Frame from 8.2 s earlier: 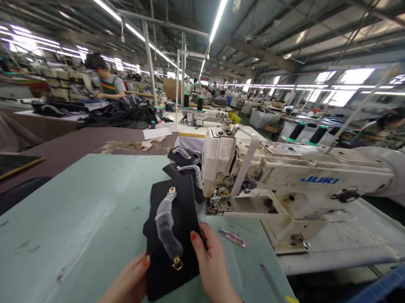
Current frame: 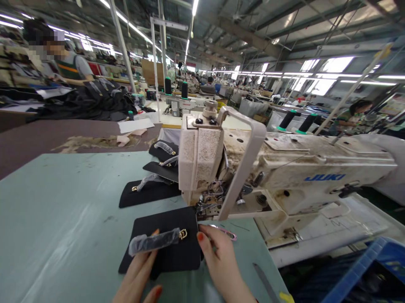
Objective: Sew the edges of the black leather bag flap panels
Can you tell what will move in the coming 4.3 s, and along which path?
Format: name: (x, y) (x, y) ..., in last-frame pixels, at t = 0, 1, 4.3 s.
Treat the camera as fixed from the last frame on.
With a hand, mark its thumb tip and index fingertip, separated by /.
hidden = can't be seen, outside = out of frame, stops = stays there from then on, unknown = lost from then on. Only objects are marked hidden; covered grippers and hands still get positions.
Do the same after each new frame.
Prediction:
black leather flap panel with wrapped handle: (162, 241) (137, 245) (155, 222)
left hand: (159, 266)/(162, 237) (178, 233)/(179, 209) unknown
right hand: (200, 233)/(193, 234) (194, 225)/(190, 238) (193, 214)/(193, 236)

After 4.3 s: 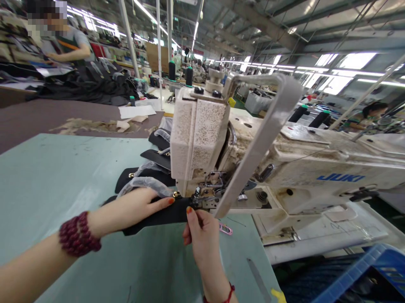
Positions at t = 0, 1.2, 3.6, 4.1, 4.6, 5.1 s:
black leather flap panel with wrapped handle: (149, 210) (147, 213) (147, 239) (149, 237) (152, 247) (159, 246)

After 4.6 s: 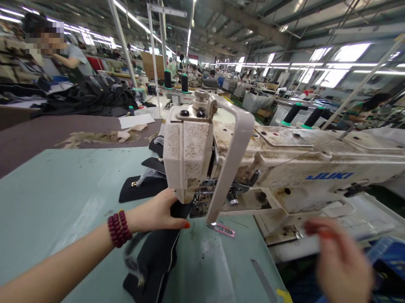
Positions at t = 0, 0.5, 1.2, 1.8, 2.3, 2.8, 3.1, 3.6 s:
black leather flap panel with wrapped handle: (157, 252) (163, 251) (178, 258) (178, 257) (180, 259) (179, 253) (181, 247) (180, 247)
left hand: (189, 222)/(194, 206) (192, 207)/(194, 207) (191, 204)/(194, 207) (174, 235)/(180, 226) (185, 228)/(186, 228) (186, 222)/(189, 221) (184, 208)/(190, 207) (187, 216)/(190, 221)

